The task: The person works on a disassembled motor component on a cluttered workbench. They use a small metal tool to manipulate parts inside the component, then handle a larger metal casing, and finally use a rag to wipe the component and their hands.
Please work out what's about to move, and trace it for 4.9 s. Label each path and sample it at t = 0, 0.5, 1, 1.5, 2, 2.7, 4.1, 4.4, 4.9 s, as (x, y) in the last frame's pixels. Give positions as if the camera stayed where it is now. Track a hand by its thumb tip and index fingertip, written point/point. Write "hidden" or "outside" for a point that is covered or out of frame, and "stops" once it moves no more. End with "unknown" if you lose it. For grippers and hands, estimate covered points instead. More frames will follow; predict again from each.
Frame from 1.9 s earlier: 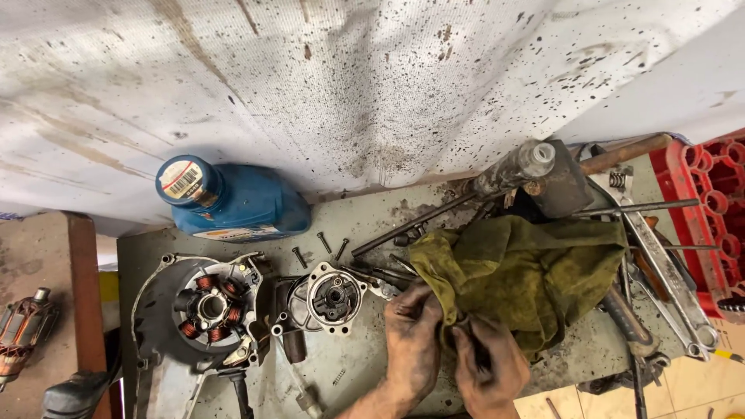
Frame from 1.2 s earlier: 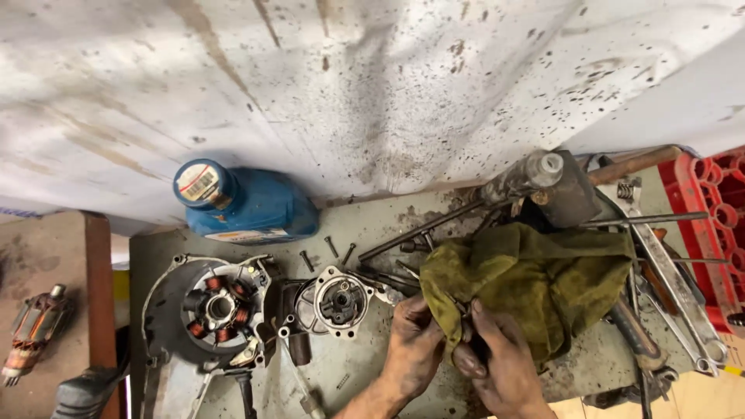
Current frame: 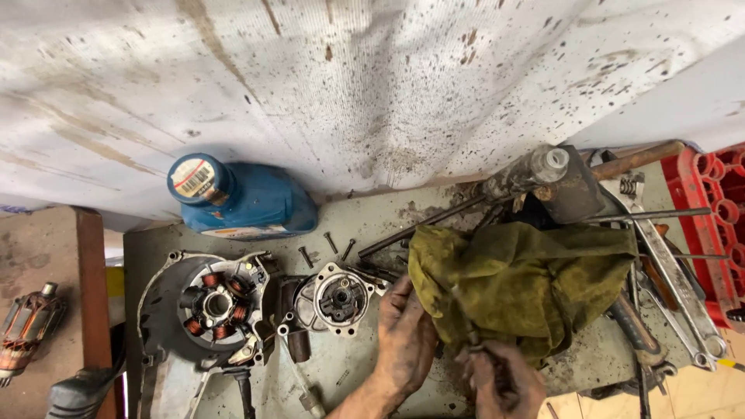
olive green rag: (521, 284) (524, 285) (527, 287) (523, 287) (513, 283) (519, 288) (521, 281) (541, 274) (539, 286)
thin metal pick tool: (473, 333) (460, 327) (458, 328) (454, 326) (449, 326) (450, 317) (484, 341) (457, 318) (428, 304)
left hand: (425, 292)/(435, 272) (434, 306)/(441, 291) (437, 315)/(441, 304) (436, 308)/(446, 298) (418, 290)/(429, 283) (428, 303)/(432, 295) (446, 300)/(449, 293) (502, 353)/(507, 330) (382, 392)/(385, 370)
right hand: (483, 347)/(475, 348) (465, 341)/(475, 338) (462, 333)/(464, 328) (473, 321)/(458, 351) (453, 337)/(465, 335) (451, 321)/(457, 318) (515, 352)/(502, 351) (485, 346)/(494, 325) (529, 314)/(540, 281)

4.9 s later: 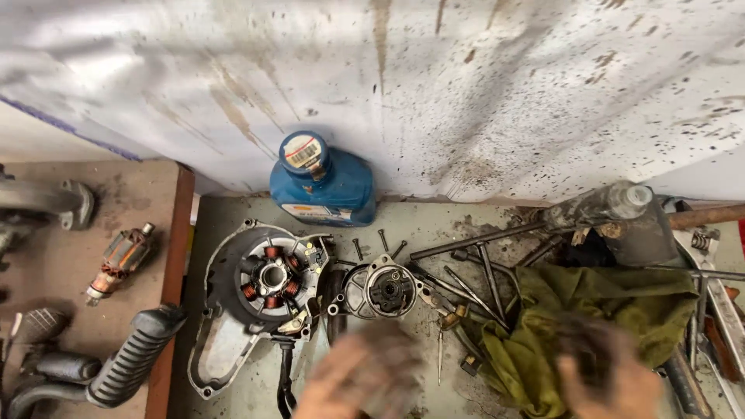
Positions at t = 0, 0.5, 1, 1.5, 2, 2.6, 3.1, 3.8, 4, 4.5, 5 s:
thin metal pick tool: (470, 317) (444, 292) (420, 278) (411, 279) (413, 278) (396, 280) (399, 278) (401, 279) (401, 280) (402, 281) (423, 291)
left hand: (420, 388)/(427, 368) (382, 317)/(367, 286) (360, 322)/(352, 305) (390, 326)/(363, 283) (392, 326)/(361, 279) (393, 324)/(364, 280) (393, 323)/(365, 280) (391, 323)/(364, 282) (395, 326)/(369, 287) (396, 334)/(343, 303) (384, 302)/(333, 253)
right hand: (565, 350)/(582, 321) (465, 303)/(462, 278) (440, 281)/(438, 258) (427, 285)/(423, 265) (432, 280)/(428, 259) (418, 287)/(400, 272) (437, 300)/(399, 267) (387, 300)/(408, 279) (389, 300)/(411, 274) (414, 293)/(414, 265) (434, 305)/(442, 284)

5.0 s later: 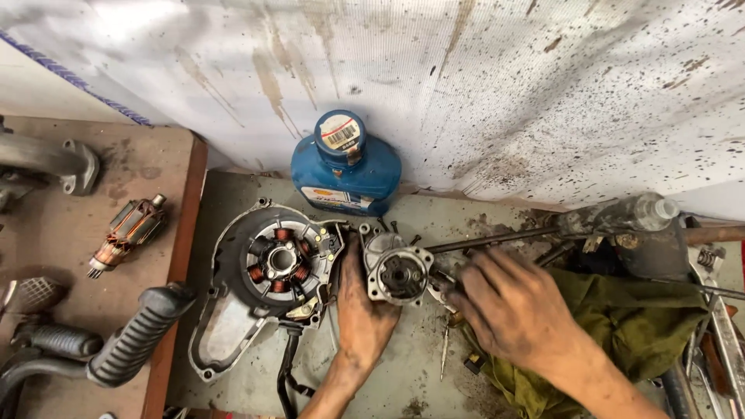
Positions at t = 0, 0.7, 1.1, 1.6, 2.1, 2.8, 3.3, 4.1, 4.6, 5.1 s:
thin metal pick tool: (445, 283) (446, 346) (457, 346) (466, 345) (460, 339) (463, 343) (461, 344) hidden hidden (365, 253)
round metal starter motor housing: (397, 271) (414, 328) (424, 328) (426, 325) (435, 326) (433, 326) (433, 326) (409, 355) (369, 373) (335, 388)
left hand: (396, 293)/(349, 239) (393, 352)/(415, 287) (431, 386)/(431, 299) (437, 382)/(435, 298) (437, 389)/(439, 298) (440, 386)/(444, 296) (439, 389)/(440, 299) (421, 404)/(416, 319) unknown
right hand: (455, 298)/(465, 277) (491, 381)/(466, 348) (504, 390)/(478, 356) (504, 380)/(493, 352) (508, 386)/(485, 350) (491, 366)/(477, 344) (501, 381)/(482, 348) (486, 316)/(480, 288) (375, 256)/(358, 237) (376, 257)/(369, 242)

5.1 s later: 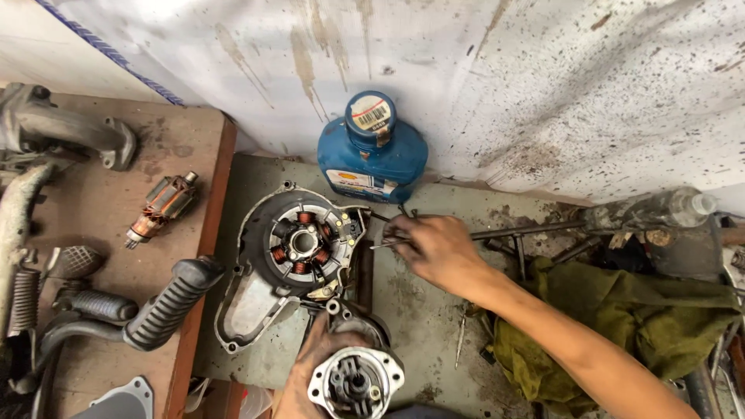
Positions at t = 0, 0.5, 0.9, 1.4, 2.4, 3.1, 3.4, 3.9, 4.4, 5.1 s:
thin metal pick tool: (390, 243) (457, 378) (465, 400) (478, 395) (456, 393) (456, 394) (455, 403) (456, 404) (456, 401) (464, 345)
round metal starter motor housing: (354, 372) (432, 347) (451, 348) (447, 349) (443, 346) (443, 349) (444, 349) (444, 350) (443, 351) (422, 338)
left hand: outside/(356, 409) (444, 401)/(437, 310) (460, 395)/(464, 320) (463, 397)/(454, 311) (457, 388)/(453, 314) (454, 385)/(452, 313) (454, 387)/(455, 313) (457, 393)/(457, 316) (457, 389)/(455, 316) (426, 402)/(440, 316)
right hand: (400, 248)/(394, 233) (467, 363)/(461, 336) (478, 378)/(469, 359) (470, 367)/(464, 339) (467, 372)/(447, 342) (465, 361)/(455, 344) (466, 383)/(450, 355) (462, 382)/(447, 356) (461, 375)/(449, 350) (494, 360)/(485, 333)

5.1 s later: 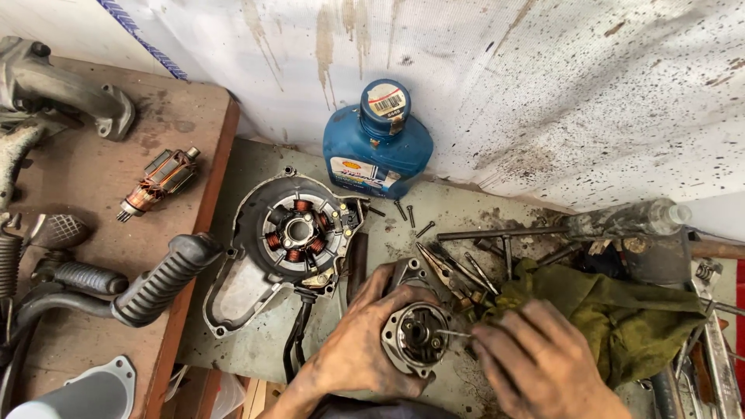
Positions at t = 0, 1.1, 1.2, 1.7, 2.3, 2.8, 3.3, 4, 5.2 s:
thin metal pick tool: (456, 334) (433, 332) stops
left hand: (417, 389)/(434, 306) (420, 386)/(433, 296) (421, 386)/(430, 294) (421, 385)/(430, 293) (421, 385)/(428, 292) (419, 389)/(429, 293) (421, 387)/(429, 294) (422, 389)/(426, 290) (422, 385)/(429, 287)
right hand: (484, 350)/(478, 323) (465, 363)/(450, 329) (469, 364)/(451, 332) (470, 361)/(455, 321) (481, 362)/(459, 321) (475, 364)/(451, 329) (472, 364)/(453, 320) (455, 352)/(451, 317) (467, 360)/(454, 325)

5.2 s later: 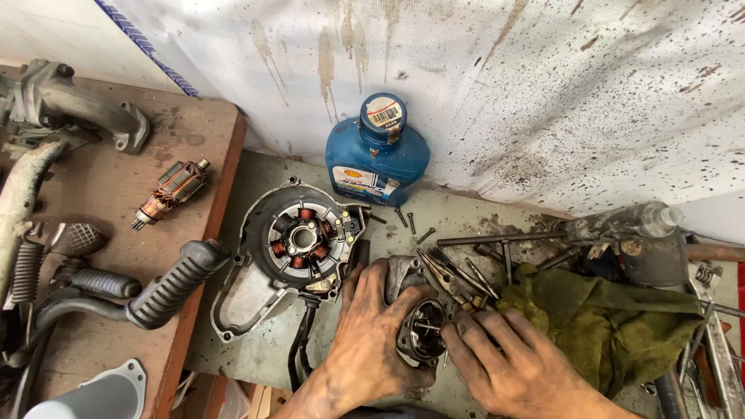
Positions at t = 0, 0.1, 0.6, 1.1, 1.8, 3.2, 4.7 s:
thin metal pick tool: (433, 327) (432, 326) (437, 330) (435, 337) (430, 346) (443, 347) (450, 357)
round metal starter motor housing: (420, 320) (420, 318) (423, 319) (427, 333) (421, 337) (423, 332) (424, 341)
left hand: (423, 383)/(429, 287) (425, 380)/(430, 285) (423, 379)/(428, 286) (428, 392)/(440, 302) (422, 398)/(432, 302) (424, 390)/(433, 300) (426, 404)/(433, 310)
right hand: (466, 358)/(453, 324) (465, 361)/(451, 326) (461, 345)/(458, 329) (479, 388)/(456, 347) (473, 381)/(447, 352) (468, 389)/(459, 353) (465, 385)/(461, 356)

